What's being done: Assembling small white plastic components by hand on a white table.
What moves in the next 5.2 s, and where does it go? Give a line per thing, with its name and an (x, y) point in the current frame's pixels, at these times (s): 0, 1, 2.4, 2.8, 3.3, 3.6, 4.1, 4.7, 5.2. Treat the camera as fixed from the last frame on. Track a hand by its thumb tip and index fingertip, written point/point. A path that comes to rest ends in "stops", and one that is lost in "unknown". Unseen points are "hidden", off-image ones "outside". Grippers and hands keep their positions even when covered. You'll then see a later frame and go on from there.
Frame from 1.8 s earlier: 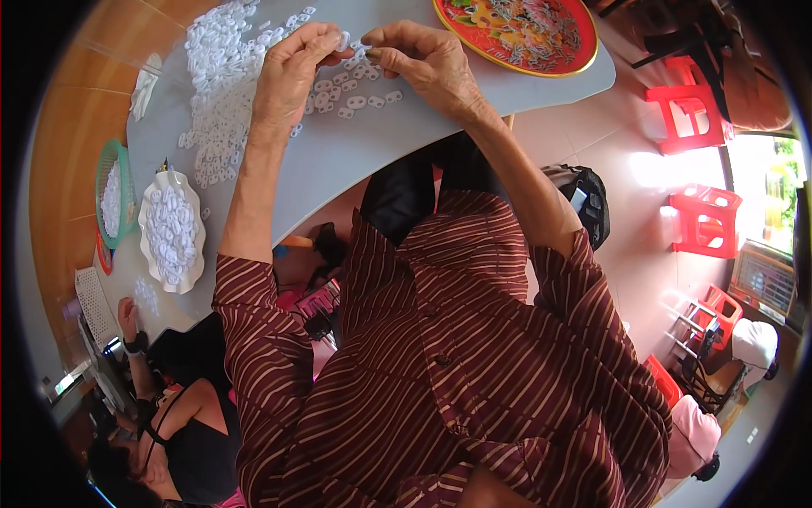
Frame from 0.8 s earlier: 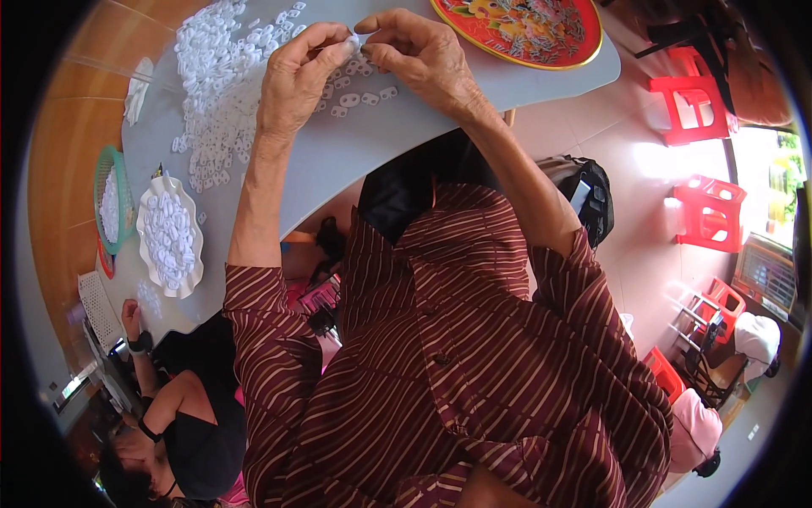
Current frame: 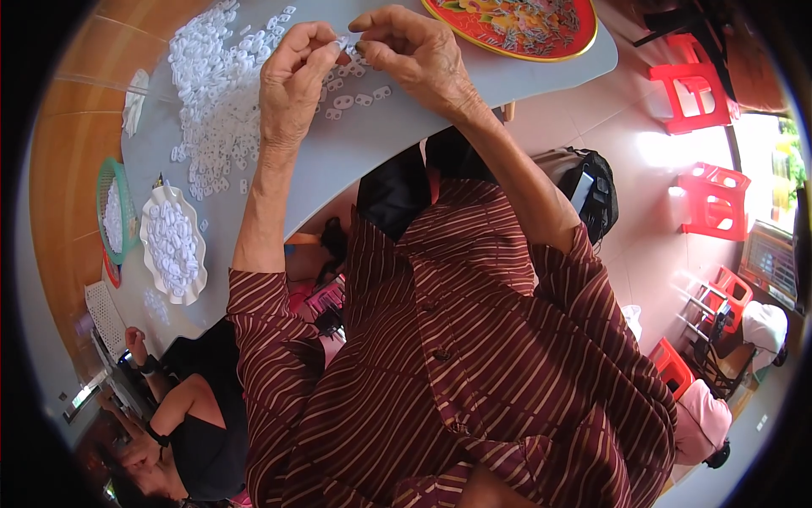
white oval plastic cover: (345, 44) (348, 37) (339, 44) (347, 46) (352, 52) (354, 56) (352, 54) (355, 51) (362, 55)
left hand: (331, 46)/(335, 35) (340, 46)/(340, 29) (324, 44)/(330, 53) (332, 46)/(336, 52) (333, 49)/(335, 56) (336, 55)/(341, 58) (334, 50)/(340, 58) (338, 48)/(340, 52) (348, 55)/(351, 68)
right hand: (370, 49)/(362, 31) (370, 44)/(360, 27) (355, 58)/(348, 31) (349, 67)/(345, 36) (347, 71)/(350, 46) (347, 76)/(356, 53) (346, 74)/(354, 52) (349, 66)/(351, 46) (365, 53)/(352, 50)

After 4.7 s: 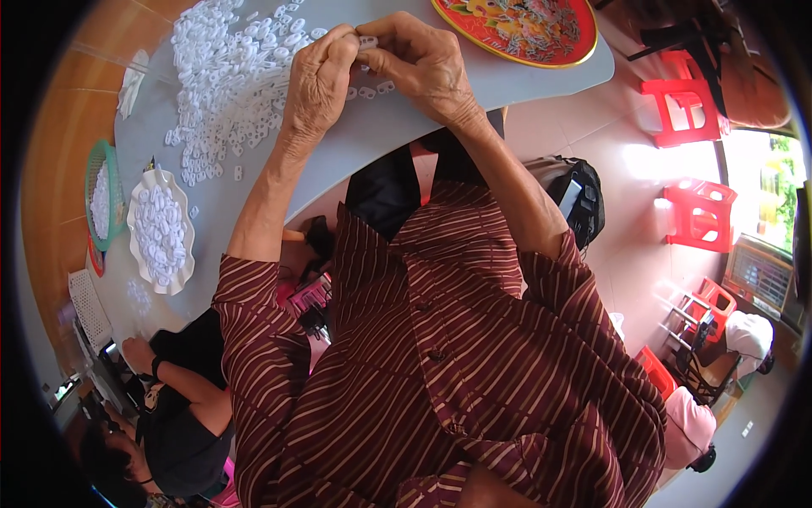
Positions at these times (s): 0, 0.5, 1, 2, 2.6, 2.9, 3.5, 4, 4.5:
white plastic plate with holes: hidden hidden hidden hidden (352, 30) (359, 28) (355, 26) (363, 41) (367, 47)
left hand: (351, 38)/(350, 43) (361, 45)/(361, 59) (404, 66)/(396, 71) (352, 29)/(359, 42) (354, 34)/(355, 41) (345, 26)/(368, 37) (350, 31)/(365, 30) (356, 40)/(367, 44) (360, 46)/(373, 50)
right hand: (360, 56)/(364, 37) (378, 44)/(364, 41) outside (350, 2)/(346, 8) (366, 15)/(361, 20) (360, 14)/(351, 19) (368, 21)/(364, 22) outside (510, 9)/(517, 11)

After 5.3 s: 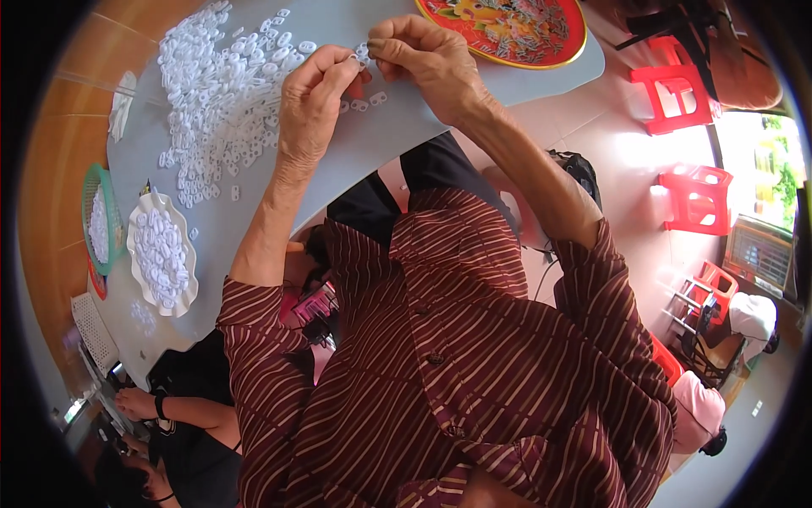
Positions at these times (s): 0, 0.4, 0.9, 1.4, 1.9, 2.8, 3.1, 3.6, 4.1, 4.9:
white oval plastic cover: hidden hidden hidden hidden hidden hidden hidden (289, 64) (322, 46) (338, 53)
left hand: (351, 61)/(362, 66) (356, 62)/(364, 67) (363, 67)/(361, 67) (363, 63)/(367, 64) (356, 60)/(360, 62) (357, 57)/(363, 58) (353, 54)/(356, 58) (283, 60)/(281, 53) (314, 48)/(331, 41) (328, 54)/(335, 43)
right hand: (375, 46)/(370, 43) (371, 47)/(369, 35) (375, 52)/(369, 36) (369, 49)/(371, 55) (373, 38)/(370, 55) (369, 42)/(366, 56) (363, 47)/(362, 60) (365, 62)/(359, 64) (372, 52)/(363, 52) (369, 51)/(358, 51)

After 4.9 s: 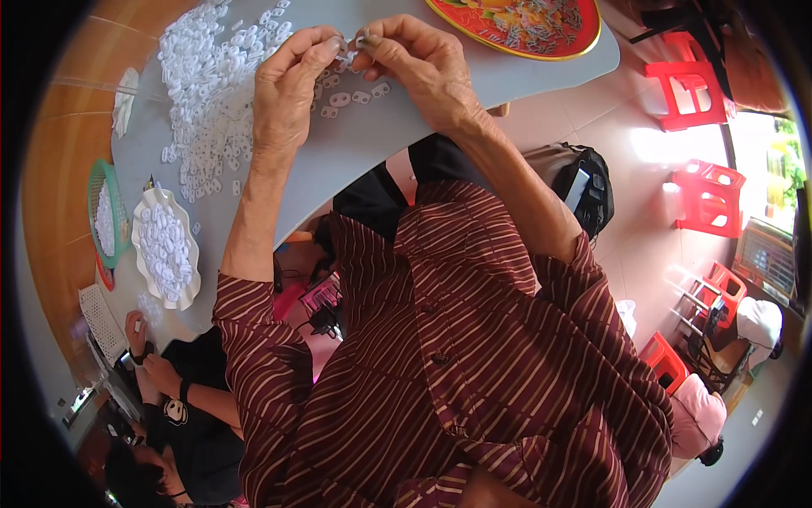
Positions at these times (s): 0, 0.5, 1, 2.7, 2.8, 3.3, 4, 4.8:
white plastic plate with holes: (360, 41) (356, 46) (357, 46) (353, 59) (355, 61) (356, 67) (357, 53) hidden
white oval plastic cover: (340, 43) (337, 42) (345, 45) (353, 55) (354, 59) (355, 64) (357, 52) hidden
left hand: (329, 44)/(337, 32) (323, 36)/(335, 27) (336, 33)/(346, 28) (335, 46)/(336, 49) (336, 48)/(335, 54) (340, 53)/(336, 69) (344, 53)/(343, 62) (362, 74)/(365, 97)
right hand: (371, 40)/(360, 40) (362, 52)/(360, 36) (359, 57)/(360, 36) (345, 75)/(354, 49) (346, 77)/(355, 55) (353, 73)/(358, 59) (362, 59)/(355, 53) outside

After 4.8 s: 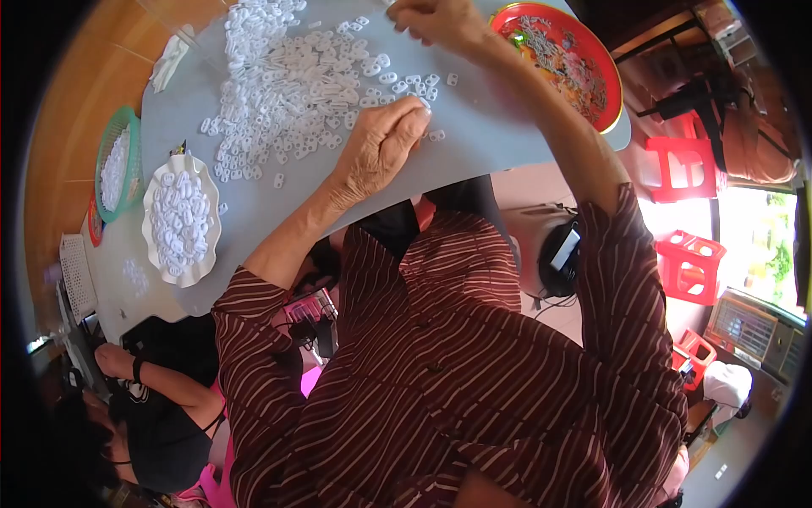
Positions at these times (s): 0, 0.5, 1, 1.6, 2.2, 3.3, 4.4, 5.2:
white plastic plate with holes: (425, 104) (406, 90) hidden hidden hidden (372, 71) (390, 90) (399, 88)
left hand: (426, 113)/(418, 132) (407, 92)/(404, 105) (354, 60)/(363, 82) (362, 63)/(367, 88) (378, 70)/(380, 90) (361, 70)/(380, 78) (382, 88)/(394, 93) (386, 87)/(401, 84)
right hand: (395, 14)/(392, 16) (391, 56)/(390, 49) (408, 52)/(406, 48) (414, 70)/(415, 69) (405, 63)/(413, 58) (395, 70)/(391, 62) (557, 67)/(555, 64) (410, 70)/(404, 70)

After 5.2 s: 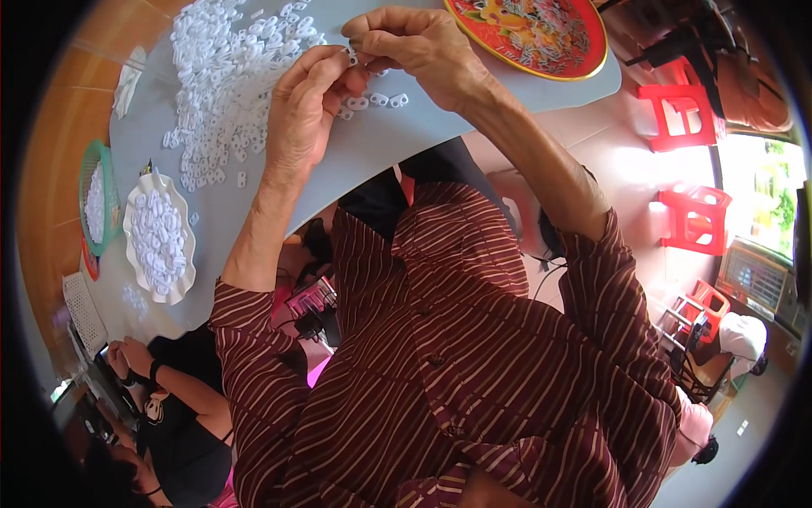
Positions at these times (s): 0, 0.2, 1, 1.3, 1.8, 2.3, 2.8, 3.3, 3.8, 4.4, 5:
white plastic plate with holes: (351, 57) (359, 62) (353, 56) (364, 58) (365, 60) (359, 58) (362, 60) (365, 64) (364, 62) (361, 61) (370, 60)
small metal pin: (353, 46) (361, 52) (363, 46) (364, 50) (370, 51) (369, 51) (370, 52) (368, 55) (366, 55) (364, 55) (372, 56)
left hand: (336, 59)/(354, 54) (347, 63)/(361, 62) (346, 62)/(356, 56) (355, 64)/(368, 64) (363, 64)/(374, 72) (356, 61)/(368, 67) (358, 64)/(369, 72) (357, 66)/(367, 78) (363, 64)/(368, 74) (360, 68)/(364, 74) (367, 67)/(376, 71)
right hand: (360, 37)/(353, 37) (368, 48)/(362, 47) (372, 44)/(366, 34) (376, 46)/(370, 35) (375, 49)/(370, 45) (382, 47)/(372, 44) (379, 46)/(375, 45) (378, 55)/(372, 45) (375, 52)/(372, 60) (382, 46)/(376, 60) (378, 50)/(378, 66)

